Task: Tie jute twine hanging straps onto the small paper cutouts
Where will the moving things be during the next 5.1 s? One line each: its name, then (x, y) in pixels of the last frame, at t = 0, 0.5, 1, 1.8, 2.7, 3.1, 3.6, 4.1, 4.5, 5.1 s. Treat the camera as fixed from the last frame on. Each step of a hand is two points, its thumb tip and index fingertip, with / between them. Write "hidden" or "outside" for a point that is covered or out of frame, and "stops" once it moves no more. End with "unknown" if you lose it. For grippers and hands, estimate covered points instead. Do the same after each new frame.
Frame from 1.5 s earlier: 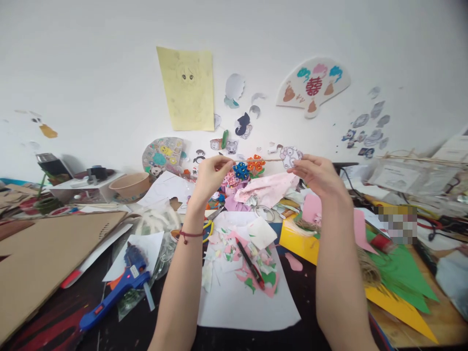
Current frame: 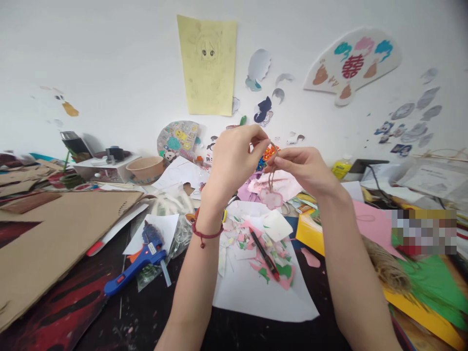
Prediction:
small printed paper cutout with pink back: (273, 200) (284, 201) (275, 192) (265, 181) (270, 192) (272, 191) (275, 187) (275, 190) (271, 191) (269, 192)
short piece of jute twine: (272, 171) (278, 157) (283, 157) (276, 139) (277, 148) (283, 151) (283, 149) (286, 149) (282, 150) (282, 141)
left hand: (264, 141)/(269, 146) (275, 141)/(275, 125) (281, 158)/(279, 158) (270, 140)/(268, 148) (280, 150)/(275, 159) (278, 137)/(277, 141) (283, 144)/(281, 147) (283, 151)/(286, 149) (281, 149)/(277, 145) (272, 151)/(280, 147)
right hand: (274, 161)/(269, 164) (273, 156)/(273, 159) (275, 149)/(276, 152) (283, 144)/(281, 145) (278, 147)/(278, 150) (279, 146)/(278, 150) (279, 146)/(278, 150) (285, 143)/(284, 146) (281, 144)/(280, 147) (278, 146)/(279, 145)

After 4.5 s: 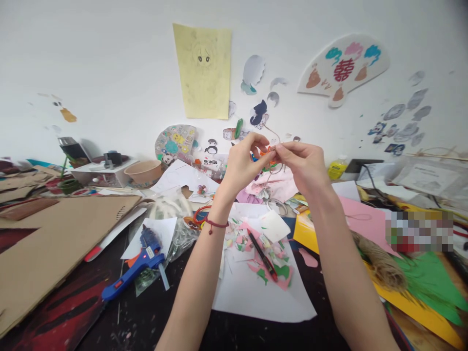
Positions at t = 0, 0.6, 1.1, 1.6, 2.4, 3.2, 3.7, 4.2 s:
small printed paper cutout with pink back: (266, 192) (264, 193) (265, 192) (265, 192) (266, 193) (276, 176) (271, 182) (276, 177)
short piece of jute twine: (276, 152) (275, 144) (282, 140) (284, 139) (282, 143) (284, 139) (282, 140) (281, 142)
left hand: (275, 152)/(271, 147) (266, 154)/(274, 149) (280, 144)/(281, 143) (278, 142)/(279, 142) (279, 144)/(274, 142) (278, 144)/(274, 143) (282, 145)/(275, 143) (273, 144)/(274, 139)
right hand: (274, 147)/(273, 149) (272, 149)/(272, 148) (284, 142)/(283, 141) (283, 141)/(283, 141) (284, 139)/(283, 140) (283, 137)/(280, 144) (284, 136)/(280, 144) (278, 141)/(280, 145)

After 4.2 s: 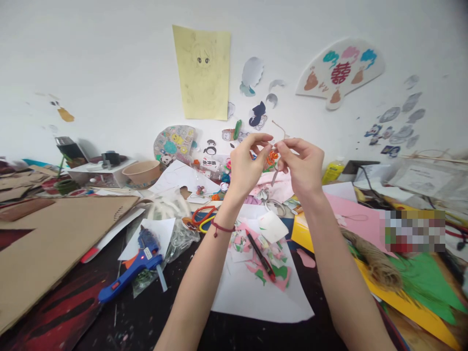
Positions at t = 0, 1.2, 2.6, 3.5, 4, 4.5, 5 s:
left hand: (272, 145)/(273, 140) (274, 149)/(277, 148) (280, 150)/(276, 149) (276, 155)/(276, 157) (274, 156)/(273, 155) (263, 128)/(276, 155) (280, 162)/(274, 157)
right hand: (276, 142)/(278, 147) (273, 149)/(273, 156) (279, 147)/(277, 157) (277, 148)/(275, 158) (277, 151)/(276, 159) stops

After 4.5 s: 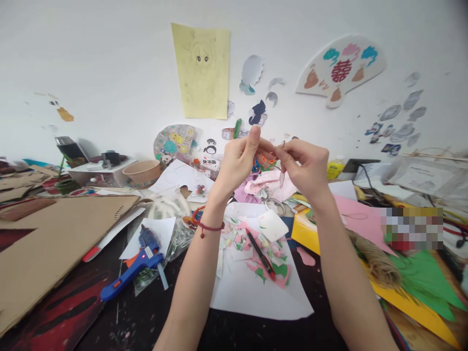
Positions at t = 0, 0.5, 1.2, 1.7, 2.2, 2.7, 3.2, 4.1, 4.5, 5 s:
small printed paper cutout with pink back: (282, 179) (281, 181) (278, 180) (278, 181) (274, 181) (279, 180) (285, 180) (284, 181) (291, 186) (290, 180)
short piece of jute twine: (279, 147) (278, 150) (281, 147) (280, 143) (280, 143) (279, 145) (287, 143) (285, 149) (289, 155) (288, 151)
left hand: (262, 127)/(276, 154) (280, 161)/(274, 156) (275, 148)/(273, 155) (271, 145)/(272, 149) (271, 145)/(271, 151) (271, 146)/(271, 150) (280, 147)/(279, 152) (279, 148)/(283, 148) (296, 156)/(283, 157) (282, 137)/(280, 151)
right hand: (275, 150)/(277, 159) (275, 152)/(278, 161) (277, 144)/(276, 155) (279, 142)/(275, 162) (277, 143)/(272, 159) (279, 146)/(275, 156) (286, 142)/(284, 153) (286, 144)/(283, 153) (288, 151)/(289, 159) (292, 145)/(290, 155)

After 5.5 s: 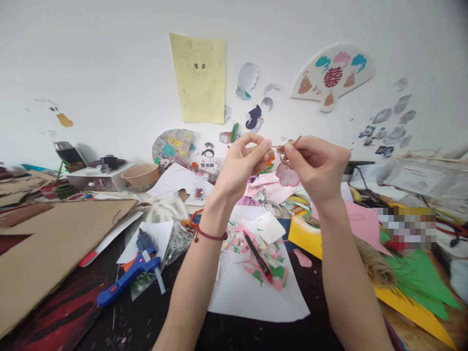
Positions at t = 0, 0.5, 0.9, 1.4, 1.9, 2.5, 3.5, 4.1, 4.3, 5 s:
small printed paper cutout with pink back: (287, 175) (295, 174) (296, 174) (292, 172) (295, 174) (293, 173) (293, 169) (298, 167) stops
short piece of jute twine: (282, 151) (286, 150) (286, 150) (287, 149) (288, 148) (287, 149) (292, 143) (300, 140) (302, 137) (299, 142)
left hand: (272, 140)/(265, 149) (278, 149)/(279, 153) (282, 151)/(285, 151) (274, 148)/(288, 143) (276, 153)/(289, 144) (275, 156)/(279, 161) (288, 145)/(281, 154) (286, 145)/(281, 155) (283, 145)/(280, 153) (285, 148)/(281, 155)
right hand: (286, 147)/(285, 158) (291, 145)/(289, 155) (289, 148)/(288, 156) (292, 142)/(290, 150) (294, 142)/(291, 150) (295, 139)/(287, 144) (310, 129)/(295, 138) (321, 124)/(309, 139) (319, 123)/(309, 140) (309, 132)/(302, 142)

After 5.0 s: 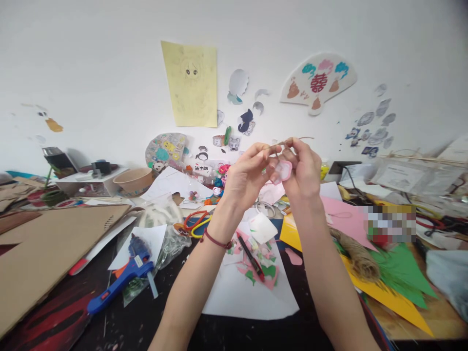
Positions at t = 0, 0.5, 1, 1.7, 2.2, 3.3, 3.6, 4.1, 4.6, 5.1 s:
small printed paper cutout with pink back: (282, 171) (259, 176) (250, 180) (250, 185) (255, 178) (250, 183) (250, 186) (249, 191) (251, 200) (250, 199)
short piece of jute twine: (283, 146) (266, 150) (265, 150) (243, 158) (247, 167) (242, 144) (245, 150) (252, 144) (256, 166) (260, 152)
left hand: (269, 153)/(266, 159) (252, 140)/(254, 146) (246, 139)/(250, 143) (235, 145)/(236, 146) (226, 172)/(255, 144) (247, 146)/(248, 158) (246, 145)/(249, 155) (251, 146)/(254, 155) (256, 165)/(259, 163) (258, 156)/(245, 136)
right hand: (293, 137)/(287, 146) (275, 146)/(266, 149) (250, 180)/(252, 173) (247, 183)/(251, 180) (252, 174)/(258, 174) (248, 180)/(252, 178) (245, 182)/(251, 182) (246, 187)/(256, 187) (250, 174)/(248, 159) (258, 154)/(257, 154)

